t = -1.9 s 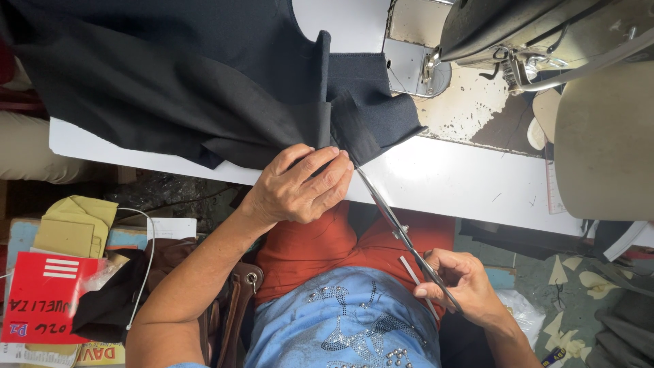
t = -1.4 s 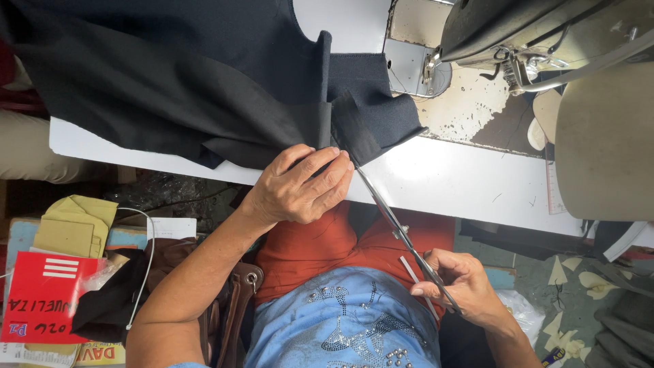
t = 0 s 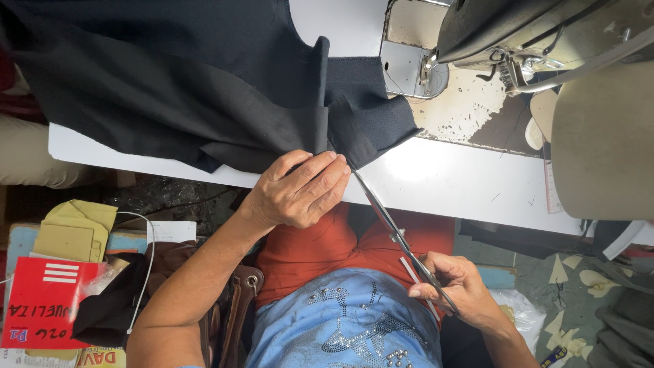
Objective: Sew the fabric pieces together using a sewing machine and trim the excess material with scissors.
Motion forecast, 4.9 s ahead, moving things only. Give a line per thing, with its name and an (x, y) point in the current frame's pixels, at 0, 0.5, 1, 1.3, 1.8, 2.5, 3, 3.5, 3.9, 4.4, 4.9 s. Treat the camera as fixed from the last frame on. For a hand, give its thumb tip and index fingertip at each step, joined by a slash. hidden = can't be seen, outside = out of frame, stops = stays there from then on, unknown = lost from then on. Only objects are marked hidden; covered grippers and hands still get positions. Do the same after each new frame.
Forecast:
dark navy fabric garment: (199, 86) (186, 82) (190, 51) (198, 45) (152, 83) (146, 121) (157, 113) (145, 121) (146, 126) (149, 132) (165, 129)
large tailor's scissors: (399, 235) (509, 170) (502, 116) (492, 150) stops
left hand: (343, 169)/(347, 173) (337, 135)/(328, 107) (373, 65)/(351, 56) (348, 75)/(333, 53) (316, 126)/(321, 111) (271, 122)/(271, 88) (318, 138)/(309, 145) (303, 190)/(304, 182) (304, 176)/(313, 179) (333, 192)/(324, 186) (342, 177)/(331, 148)
right hand: (409, 290)/(445, 286) (486, 220)/(529, 234) (503, 179)/(514, 157) (422, 183)/(452, 132) (346, 190)/(389, 101) (330, 139)/(346, 132) (354, 159)/(378, 112) (352, 248)/(347, 241) (359, 281)/(339, 252) (380, 183)/(393, 169) (307, 150)/(319, 96)

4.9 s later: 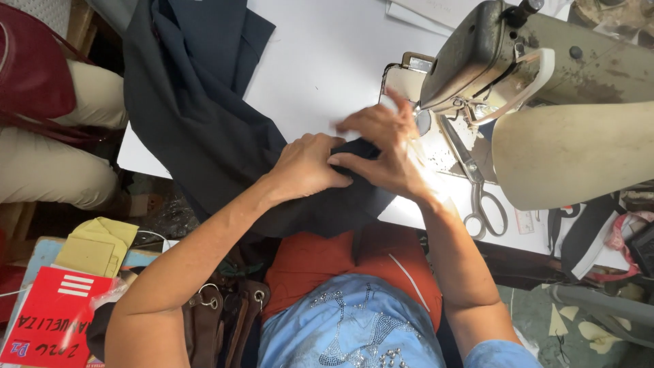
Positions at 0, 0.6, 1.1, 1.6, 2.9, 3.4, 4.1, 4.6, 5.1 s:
dark navy fabric garment: (225, 138) (229, 133) (224, 134) (227, 131) (232, 122) (226, 123) (211, 113) (215, 128) (217, 126)
large tailor's scissors: (474, 176) (474, 176) (474, 176) (474, 176) (474, 176) (474, 176) (466, 175) (471, 184) (482, 200)
left hand: (352, 185)/(342, 165) (354, 154)/(334, 137) (345, 128)/(325, 127) (363, 135)/(342, 134) (344, 112)/(321, 115) (348, 114)/(327, 117) (315, 77)/(316, 84) (308, 93)/(280, 131) (313, 113)/(281, 148)
right hand: (328, 156)/(340, 118) (351, 144)/(386, 92) (354, 142)/(368, 124) (352, 128)/(359, 125) unknown

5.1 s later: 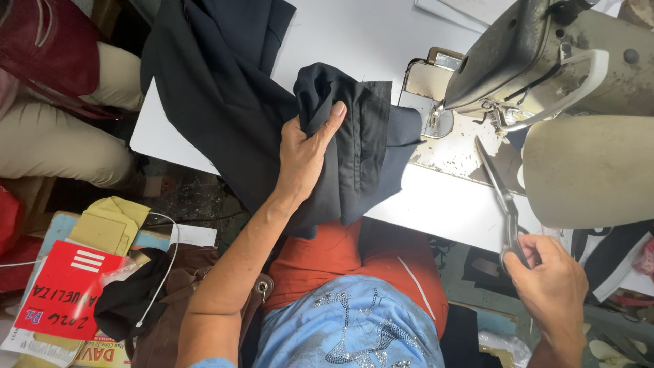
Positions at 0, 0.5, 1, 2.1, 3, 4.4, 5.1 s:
dark navy fabric garment: (245, 114) (256, 121) stops
large tailor's scissors: (508, 206) (438, 218) (427, 199) (428, 201) (396, 236) (390, 230) (390, 229)
left hand: (344, 107)/(308, 141) (367, 128)/(350, 156) (362, 136)/(359, 149) (365, 134)/(353, 158) (355, 111)/(357, 119) (359, 130)/(356, 132) (388, 141)/(370, 135)
right hand: (509, 258)/(512, 254) (417, 257)/(445, 264) (414, 237)/(435, 243) (421, 236)/(437, 241) (404, 286)/(411, 289) (374, 273)/(390, 275) (375, 270)/(389, 274)

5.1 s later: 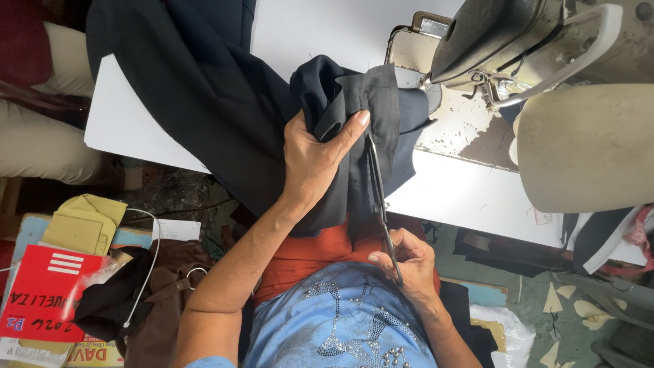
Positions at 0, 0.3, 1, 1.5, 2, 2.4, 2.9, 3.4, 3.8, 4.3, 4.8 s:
dark navy fabric garment: (225, 104) (223, 107) (223, 107) (225, 106) (226, 107) (226, 108) (225, 109) (224, 110) (220, 108) (231, 104) (250, 106)
left hand: (376, 120)/(356, 114) (365, 116)/(351, 113) (368, 118)/(356, 101) (369, 126)/(358, 113) (369, 128)/(359, 111) (371, 131)/(360, 115) (372, 134)/(361, 119) (368, 134)/(356, 123) (368, 123)/(352, 113) (390, 115)/(378, 108) (405, 117)/(396, 114)
right hand: (369, 253)/(384, 256) (370, 255)/(393, 260) (378, 261)/(390, 261) (373, 265)/(385, 263) (365, 263)/(385, 264) (373, 263)/(386, 265) (366, 260)/(386, 263) (363, 259)/(385, 263) (363, 264)/(382, 265) (379, 261)/(390, 265) (385, 255)/(392, 260)

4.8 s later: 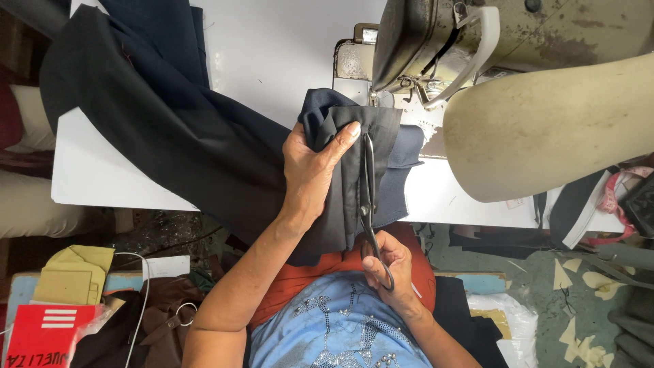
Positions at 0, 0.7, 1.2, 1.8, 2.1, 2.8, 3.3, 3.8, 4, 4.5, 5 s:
dark navy fabric garment: (204, 138) (203, 140) (202, 143) (202, 144) (201, 145) (194, 142) (220, 149) (218, 150) stops
large tailor's scissors: (366, 212) (366, 210) (368, 213) (369, 214) (368, 214) (389, 254) (392, 244) (393, 244) (393, 244) (393, 241) (391, 235)
left hand: (355, 125)/(347, 123) (369, 126)/(349, 123) (368, 127)/(350, 124) (370, 128)/(351, 126) (369, 127)/(350, 128) (344, 137)/(335, 120) (379, 160)/(378, 143) (379, 160)/(370, 148) (378, 159)/(373, 144) (380, 157)/(377, 130) (378, 160)/(370, 137)
right hand: (364, 259)/(374, 262) (354, 256)/(368, 259) (357, 255)/(369, 260) (356, 257)/(370, 261) (354, 257)/(369, 261) (388, 302)/(398, 296) (400, 289)/(407, 293) (408, 288)/(410, 294) (413, 289)/(413, 294) (405, 285)/(407, 289) (382, 278)/(395, 281)

